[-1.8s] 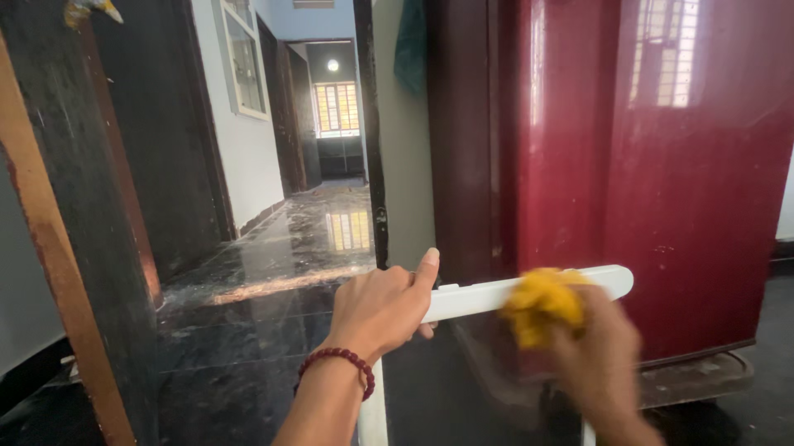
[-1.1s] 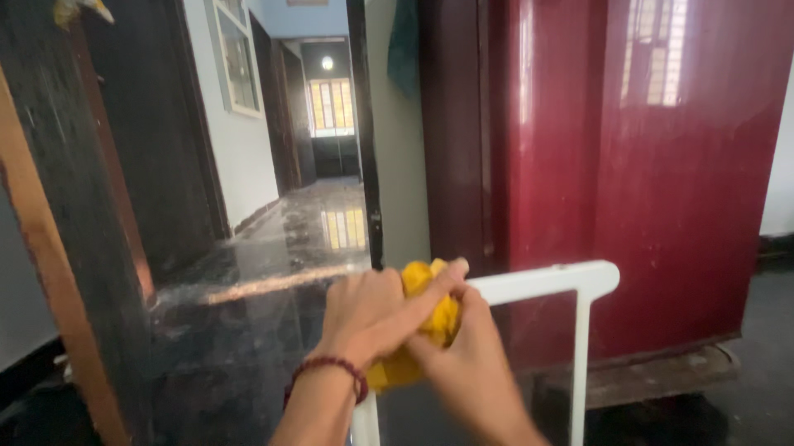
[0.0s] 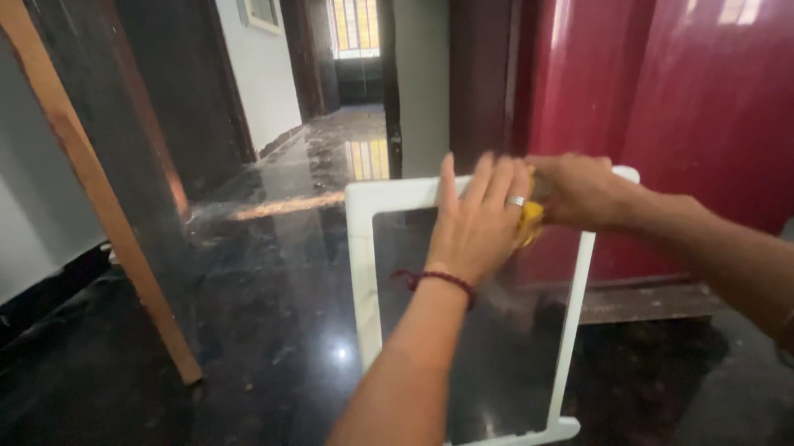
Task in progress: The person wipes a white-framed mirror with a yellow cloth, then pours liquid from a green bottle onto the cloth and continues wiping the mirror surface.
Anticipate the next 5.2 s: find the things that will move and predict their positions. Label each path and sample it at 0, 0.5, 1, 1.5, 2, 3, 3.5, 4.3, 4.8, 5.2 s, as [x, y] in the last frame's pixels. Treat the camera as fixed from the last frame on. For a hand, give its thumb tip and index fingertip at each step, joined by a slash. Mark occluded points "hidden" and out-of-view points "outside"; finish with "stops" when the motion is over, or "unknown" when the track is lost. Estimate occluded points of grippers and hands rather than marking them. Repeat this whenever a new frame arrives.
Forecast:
yellow cloth: [530, 217] [413, 240] [417, 370] [480, 212] [413, 318] [514, 208] [469, 206] [493, 205] [572, 200] [458, 204]
white-framed glass panel (mirror): [478, 320] [486, 334] [482, 333] [481, 331] [483, 330] [487, 320] [488, 330] [491, 330] [490, 331] [481, 331]
left hand: [539, 216]/[523, 160] [386, 241]/[412, 192] [417, 382]/[445, 376] [491, 242]/[522, 197] [404, 347]/[442, 331] [506, 225]/[508, 175] [484, 194]/[496, 178] [440, 137]/[423, 164] [422, 197]/[404, 221] [431, 171]/[392, 197]
right hand: [522, 228]/[522, 184] [527, 247]/[530, 210] [524, 250]/[526, 210] [525, 250]/[528, 207] [527, 250]/[528, 204] [539, 184]/[522, 188] [540, 201]/[528, 203] [489, 234]/[481, 180] [552, 215]/[563, 186] [456, 226]/[463, 193]

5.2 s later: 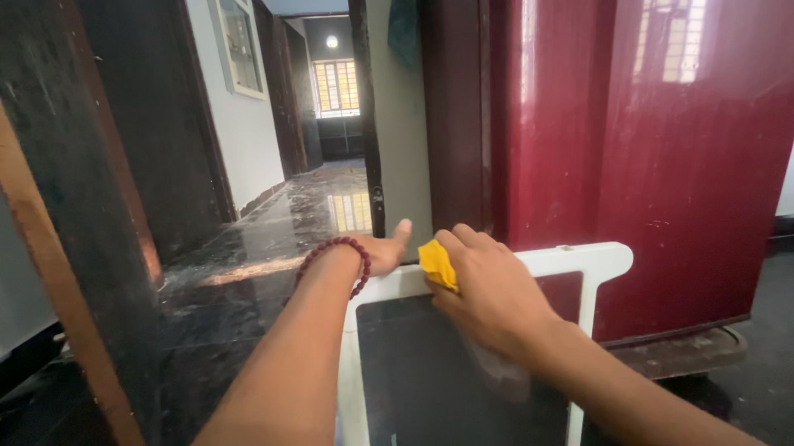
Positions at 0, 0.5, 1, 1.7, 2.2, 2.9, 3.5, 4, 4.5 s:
yellow cloth: [437, 264] [570, 227] [465, 263] [585, 249] [603, 260] [552, 258] [533, 242] [422, 249] [559, 253]
white-framed glass panel (mirror): [469, 396] [467, 394] [473, 410] [477, 413] [483, 397] [462, 387] [452, 374] stops
left hand: [409, 228]/[370, 252] [410, 233]/[384, 253] [411, 237]/[391, 277] [410, 245]/[388, 289] [434, 229]/[403, 268] [394, 225]/[383, 264] [405, 233]/[394, 254] stops
right hand: [436, 287]/[441, 252] [552, 237]/[560, 249] [444, 270]/[459, 259] [557, 243]/[563, 256] [569, 263]/[573, 256] [535, 279]/[533, 249] [513, 261]/[518, 240] [414, 245]/[409, 241] [547, 250]/[531, 235]

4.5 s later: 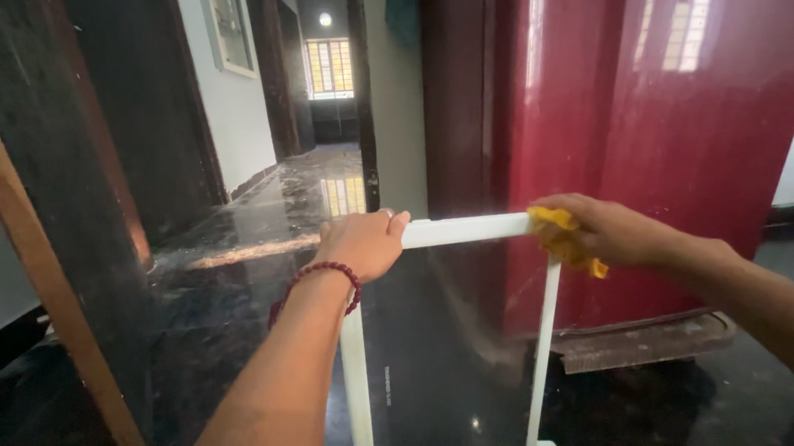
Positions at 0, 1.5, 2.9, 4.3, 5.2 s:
yellow cloth: [562, 238] [418, 218] [404, 246] [426, 232] [538, 227]
white-framed glass panel (mirror): [453, 357] [455, 360] [455, 361] [459, 362] [461, 372]
left hand: [401, 216]/[393, 231] [427, 237]/[414, 212] [397, 249]/[390, 212] [490, 200]/[460, 195] [418, 207]/[391, 255]
right hand: [550, 235]/[533, 219] [469, 243]/[486, 233] [472, 252]/[493, 245] [481, 252]/[481, 206] [542, 248]/[542, 215]

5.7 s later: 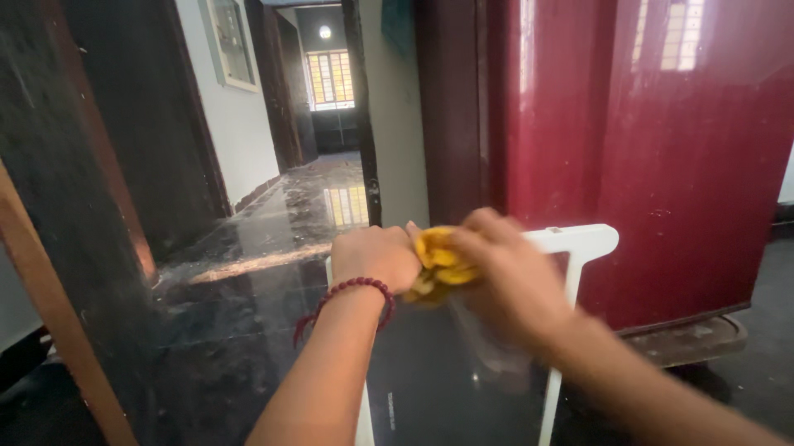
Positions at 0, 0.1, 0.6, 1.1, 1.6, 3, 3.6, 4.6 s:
yellow cloth: [442, 261] [422, 262] [484, 301] [472, 310] [440, 240] [572, 205] [496, 214] [433, 231]
left hand: [405, 240]/[394, 257] [407, 252]/[395, 260] [421, 224]/[404, 279] [419, 225]/[401, 262] [420, 237]/[403, 257] [413, 228]/[403, 259] [415, 228]/[404, 260] [424, 189]/[418, 193]
right hand: [465, 286]/[451, 251] [426, 296]/[436, 255] [493, 324]/[479, 286] [499, 324]/[478, 289] [438, 262]/[419, 219] [564, 229]/[574, 232] [495, 225]/[510, 242] [415, 243]/[430, 218]

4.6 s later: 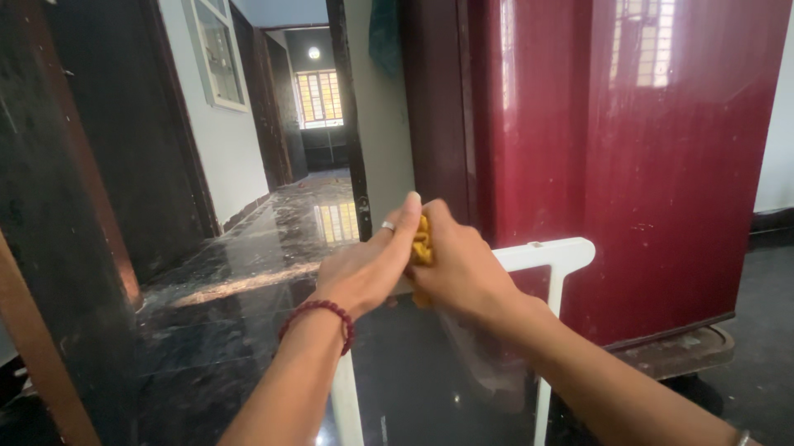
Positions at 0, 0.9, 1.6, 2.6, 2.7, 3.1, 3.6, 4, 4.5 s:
yellow cloth: [422, 248] [423, 259] [350, 240] [336, 400] [335, 338] [384, 391] [398, 303] [429, 434] [423, 292]
white-framed glass panel (mirror): [449, 390] [449, 373] [446, 383] [446, 387] [450, 390] [445, 389] stops
left hand: [412, 207]/[406, 211] [417, 252]/[402, 248] [352, 227]/[326, 195] [340, 398]/[319, 372] [337, 343]/[305, 317] [394, 441]/[402, 392] [372, 343]/[405, 304] outside [402, 325]/[441, 295]
right hand: [404, 261]/[419, 236] [442, 240]/[452, 257] [431, 250]/[462, 278] [433, 249]/[450, 256] [433, 251]/[453, 261] [432, 252]/[458, 269] [430, 253]/[460, 275] stops

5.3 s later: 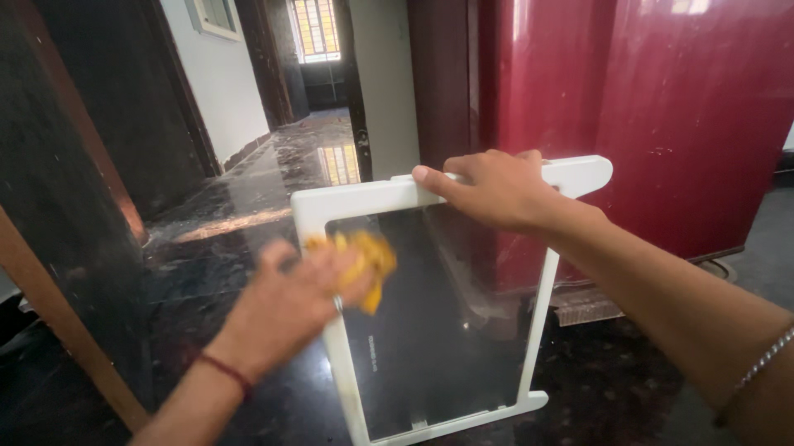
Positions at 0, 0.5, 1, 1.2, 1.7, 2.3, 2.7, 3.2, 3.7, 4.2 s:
yellow cloth: [357, 264] [357, 391] [418, 226] [466, 229] [449, 221] [461, 329] [507, 231] [533, 303] [543, 246] [514, 321]
left hand: [331, 296]/[367, 274] [358, 425]/[371, 400] [374, 238]/[427, 180] [408, 201]/[429, 140] [425, 199]/[433, 176] [429, 176]/[426, 186] [430, 167]/[429, 179] [432, 167]/[431, 178] [432, 170]/[428, 179] [433, 175]/[427, 175]
right hand: [421, 174]/[456, 204] [420, 174]/[450, 203] [435, 168]/[447, 186] [447, 160]/[442, 176] [446, 251]/[431, 193] [488, 357]/[462, 329] [507, 262]/[499, 228] [539, 312]/[525, 301] [548, 261]/[559, 226] [514, 327]/[521, 295]

